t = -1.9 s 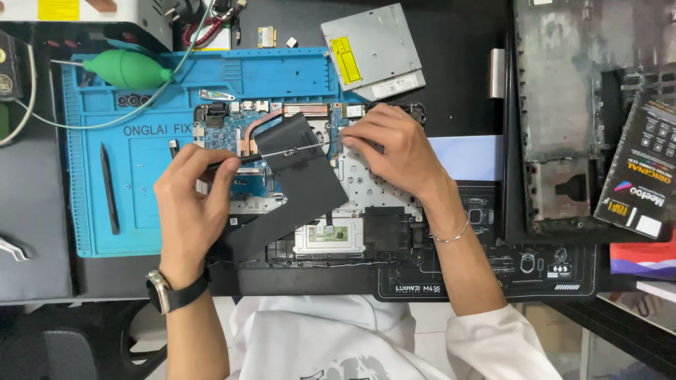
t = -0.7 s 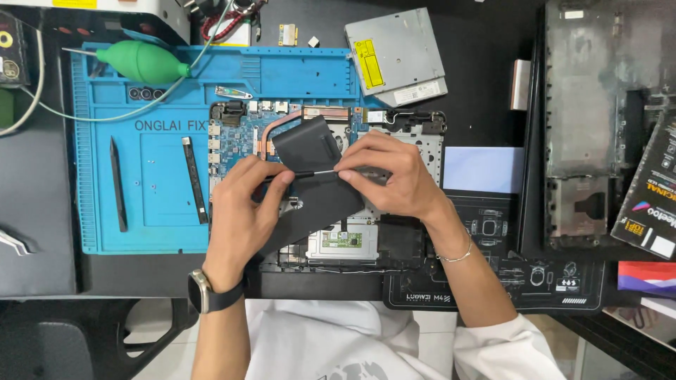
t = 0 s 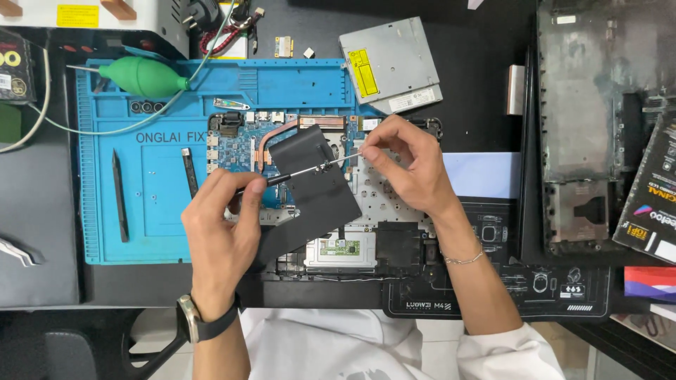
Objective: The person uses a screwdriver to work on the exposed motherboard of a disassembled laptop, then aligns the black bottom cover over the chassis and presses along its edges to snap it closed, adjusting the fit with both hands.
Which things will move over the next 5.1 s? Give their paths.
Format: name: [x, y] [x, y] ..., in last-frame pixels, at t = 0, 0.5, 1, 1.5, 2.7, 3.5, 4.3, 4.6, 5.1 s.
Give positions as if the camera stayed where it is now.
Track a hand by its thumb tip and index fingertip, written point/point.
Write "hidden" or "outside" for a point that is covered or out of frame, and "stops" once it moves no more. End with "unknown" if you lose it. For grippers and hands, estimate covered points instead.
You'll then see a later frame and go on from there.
black-handled screwdriver: [285, 177] [276, 175] [282, 175] [282, 174] [305, 139] [358, 93] [390, 98] hidden hidden
left hand: [260, 180]/[257, 182] [254, 178]/[252, 180] [261, 177]/[258, 180] [261, 177]/[258, 180] [285, 146]/[276, 141] [346, 89]/[322, 88] [364, 91]/[366, 84] [382, 106]/[403, 78] [385, 110]/[381, 102]
right hand: [367, 152]/[371, 149] [376, 140]/[376, 131] [378, 134]/[377, 127] [377, 135]/[377, 127] [399, 114]/[398, 107] [391, 146]/[380, 132] [394, 162]/[380, 133] [386, 166]/[391, 159] [387, 172]/[399, 174]

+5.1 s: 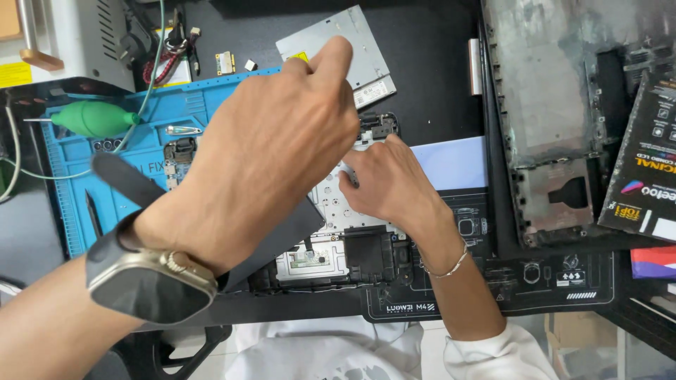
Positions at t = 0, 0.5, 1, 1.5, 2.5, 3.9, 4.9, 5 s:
black-handled screwdriver: hidden hidden hidden [214, 146] [235, 214] [249, 218] stops
left hand: [304, 121]/[296, 114] [313, 127]/[310, 117] [300, 112]/[297, 106] [192, 149]/[182, 141] [227, 213]/[226, 216] [242, 233]/[230, 225] [239, 240]/[229, 231] [239, 239]/[229, 230]
right hand: [343, 174]/[357, 174] [347, 177]/[358, 176] [345, 166]/[339, 144] [330, 163]/[323, 126] [288, 195]/[284, 186] [286, 201]/[281, 193] [293, 214]/[287, 207] [288, 209]/[286, 201]

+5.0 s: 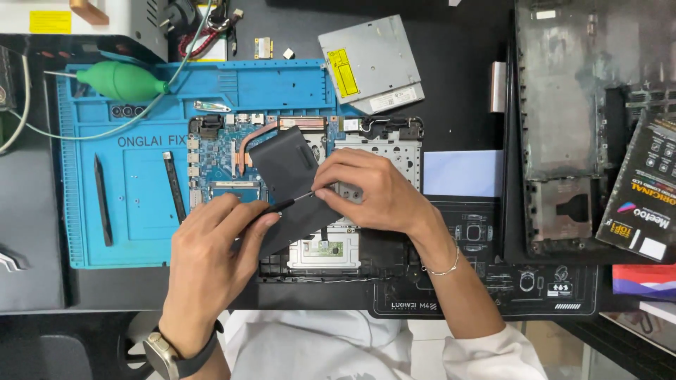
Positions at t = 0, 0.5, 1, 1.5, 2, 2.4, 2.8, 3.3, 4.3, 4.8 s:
black-handled screwdriver: [283, 204] [278, 199] [265, 213] [232, 225] [241, 220] [294, 244] [294, 240] [265, 228] [297, 172] [332, 118]
left hand: [273, 218]/[264, 208] [266, 213]/[256, 203] [254, 224]/[244, 220] [216, 241]/[208, 234] [224, 237]/[216, 230] [279, 253]/[274, 247] [275, 250]/[272, 242] [250, 241]/[242, 230] [279, 188]/[276, 164] [318, 130]/[307, 121]
right hand: [320, 196]/[320, 187] [317, 192]/[318, 185] [311, 185]/[310, 181] [349, 147]/[350, 140] [342, 151]/[351, 145] [368, 134]/[376, 128] [367, 146]/[369, 135] [356, 193]/[348, 180] [388, 156]/[383, 146] [399, 138]/[405, 113]

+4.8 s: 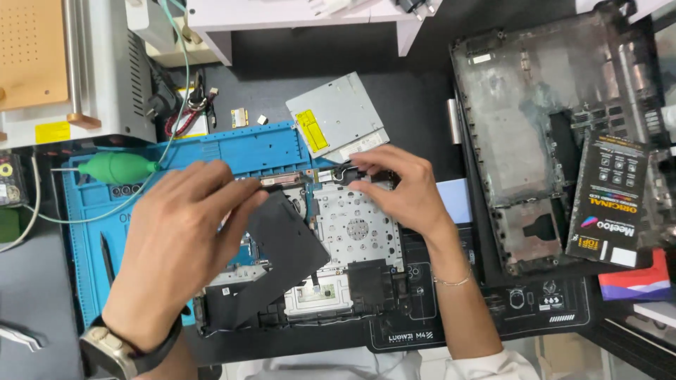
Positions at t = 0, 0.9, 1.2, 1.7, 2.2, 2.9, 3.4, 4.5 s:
black-handled screwdriver: [270, 189] [293, 153] [296, 150] [315, 148] hidden hidden hidden hidden
left hand: [258, 202]/[249, 196] [287, 163]/[262, 168] [288, 161]/[258, 161] [287, 165]/[284, 158] [313, 178]/[312, 163] [330, 158]/[321, 161] [323, 163]/[321, 166] [318, 164]/[310, 163]
right hand: [351, 186]/[351, 163] [348, 194]/[338, 170] [351, 198]/[341, 166] [350, 195]/[340, 166] [352, 200]/[342, 175] [349, 198]/[348, 187] [348, 193]/[348, 175] [347, 202]/[346, 190]

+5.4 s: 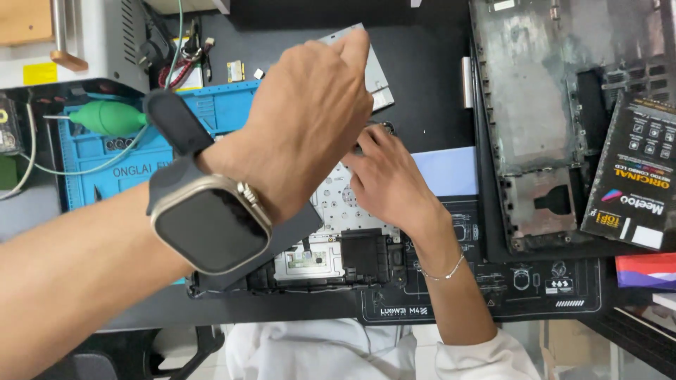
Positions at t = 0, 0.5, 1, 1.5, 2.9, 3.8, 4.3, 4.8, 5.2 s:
black-handled screwdriver: hidden hidden hidden [185, 120] [255, 192] [132, 117] [124, 260] [138, 254] [116, 243]
black L-shaped cover panel: [297, 226] [297, 226] [297, 226] [297, 226] [297, 226] [297, 226] [297, 226] [297, 226] [254, 219]
silver optical drive with yellow label: [372, 70] [372, 70] [372, 70] [372, 70] [372, 70] [347, 75] [335, 80] [339, 78] [356, 140]
left hand: [305, 118]/[302, 113] [343, 134]/[331, 146] [336, 127]/[329, 127] [175, 130]/[167, 125] [255, 202]/[256, 192] [131, 130]/[131, 125] [134, 282]/[132, 284] [149, 280]/[142, 286] [262, 279]/[229, 239]
right hand: [357, 171]/[344, 160] [353, 173]/[352, 158] [350, 179]/[349, 153] [301, 205]/[291, 188] [315, 183]/[317, 177] [370, 114]/[399, 59] [328, 138]/[334, 44] [342, 126]/[329, 39] [350, 198]/[353, 86]

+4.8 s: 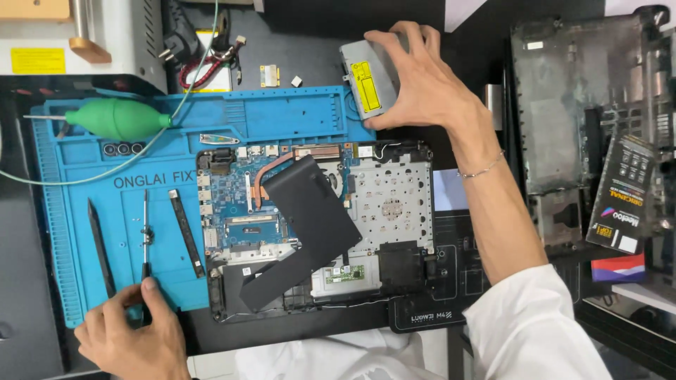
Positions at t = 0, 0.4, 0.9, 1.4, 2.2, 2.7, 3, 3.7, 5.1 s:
black-handled screwdriver: [146, 266] [140, 249] stops
black L-shaped cover panel: [316, 225] [310, 223] [288, 200] [278, 145] [287, 143] stops
silver optical drive with yellow label: [378, 78] [418, 149] [488, 237] [456, 238] [286, 250] [386, 261] [418, 223] [425, 184] [416, 81]
black Meetoo LCD box: [623, 193] [623, 193] [623, 193] [623, 193] [623, 193] [623, 193] [623, 193] [623, 193] [640, 176]
left hand: [147, 293]/[138, 301] [296, 287]/[261, 246] [277, 266]/[243, 240] [248, 187]/[228, 145] [255, 281]/[259, 271] [333, 289]/[335, 270] [270, 211]/[246, 175] [291, 218]/[285, 188] [265, 238]/[254, 219]
right hand: [375, 127]/[371, 38] [399, 202]/[418, 90] [553, 275]/[458, 154] [530, 231]/[423, 176] [385, 263]/[393, 233] [410, 241]/[424, 201] [449, 199]/[459, 169] [463, 166]/[471, 141] [597, 184]/outside

